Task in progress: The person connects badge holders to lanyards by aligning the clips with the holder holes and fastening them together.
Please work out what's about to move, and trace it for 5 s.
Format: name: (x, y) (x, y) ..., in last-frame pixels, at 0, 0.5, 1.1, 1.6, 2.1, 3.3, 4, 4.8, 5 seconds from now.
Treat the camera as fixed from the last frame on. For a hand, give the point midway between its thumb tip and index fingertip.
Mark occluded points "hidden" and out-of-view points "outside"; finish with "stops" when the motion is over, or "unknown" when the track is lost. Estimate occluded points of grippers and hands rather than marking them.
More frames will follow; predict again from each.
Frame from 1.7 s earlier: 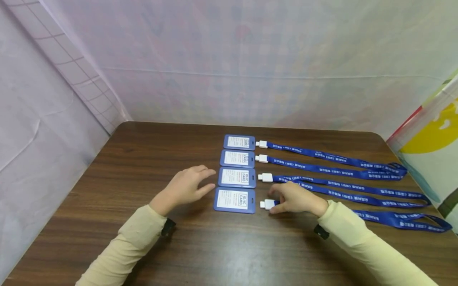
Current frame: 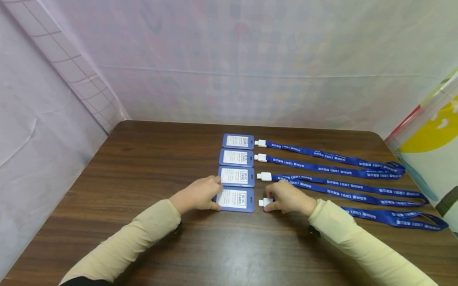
blue lanyard with white clip: (363, 214) (362, 213) (360, 213) (358, 212) stops
right hand: (265, 206) (262, 205) (261, 204) (259, 203) (258, 202) stops

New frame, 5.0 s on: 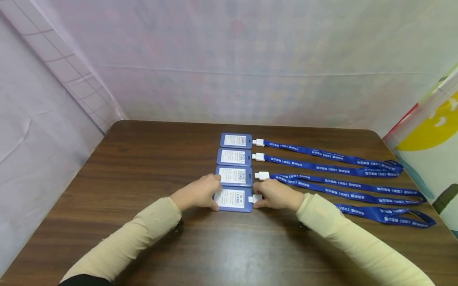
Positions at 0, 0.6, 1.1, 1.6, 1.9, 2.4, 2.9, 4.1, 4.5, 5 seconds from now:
left hand: (216, 203) (219, 190) (219, 182) (218, 183) (218, 183) (219, 183) (219, 182) (220, 170) (223, 173) (222, 176)
right hand: (253, 203) (254, 201) (260, 199) (267, 194) (265, 189) (262, 180) stops

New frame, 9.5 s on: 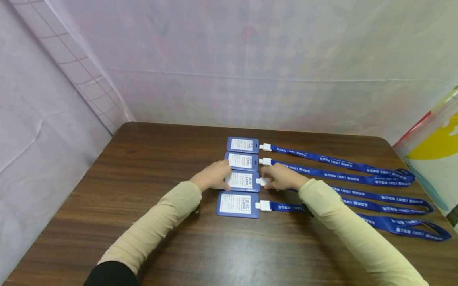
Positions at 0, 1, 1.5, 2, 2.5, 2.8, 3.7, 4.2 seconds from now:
left hand: (227, 185) (227, 185) (226, 185) (226, 185) (229, 181) (230, 176) (228, 173) (228, 172)
right hand: (262, 184) (262, 184) (261, 184) (262, 186) (264, 184) (266, 184) (270, 169) (267, 163)

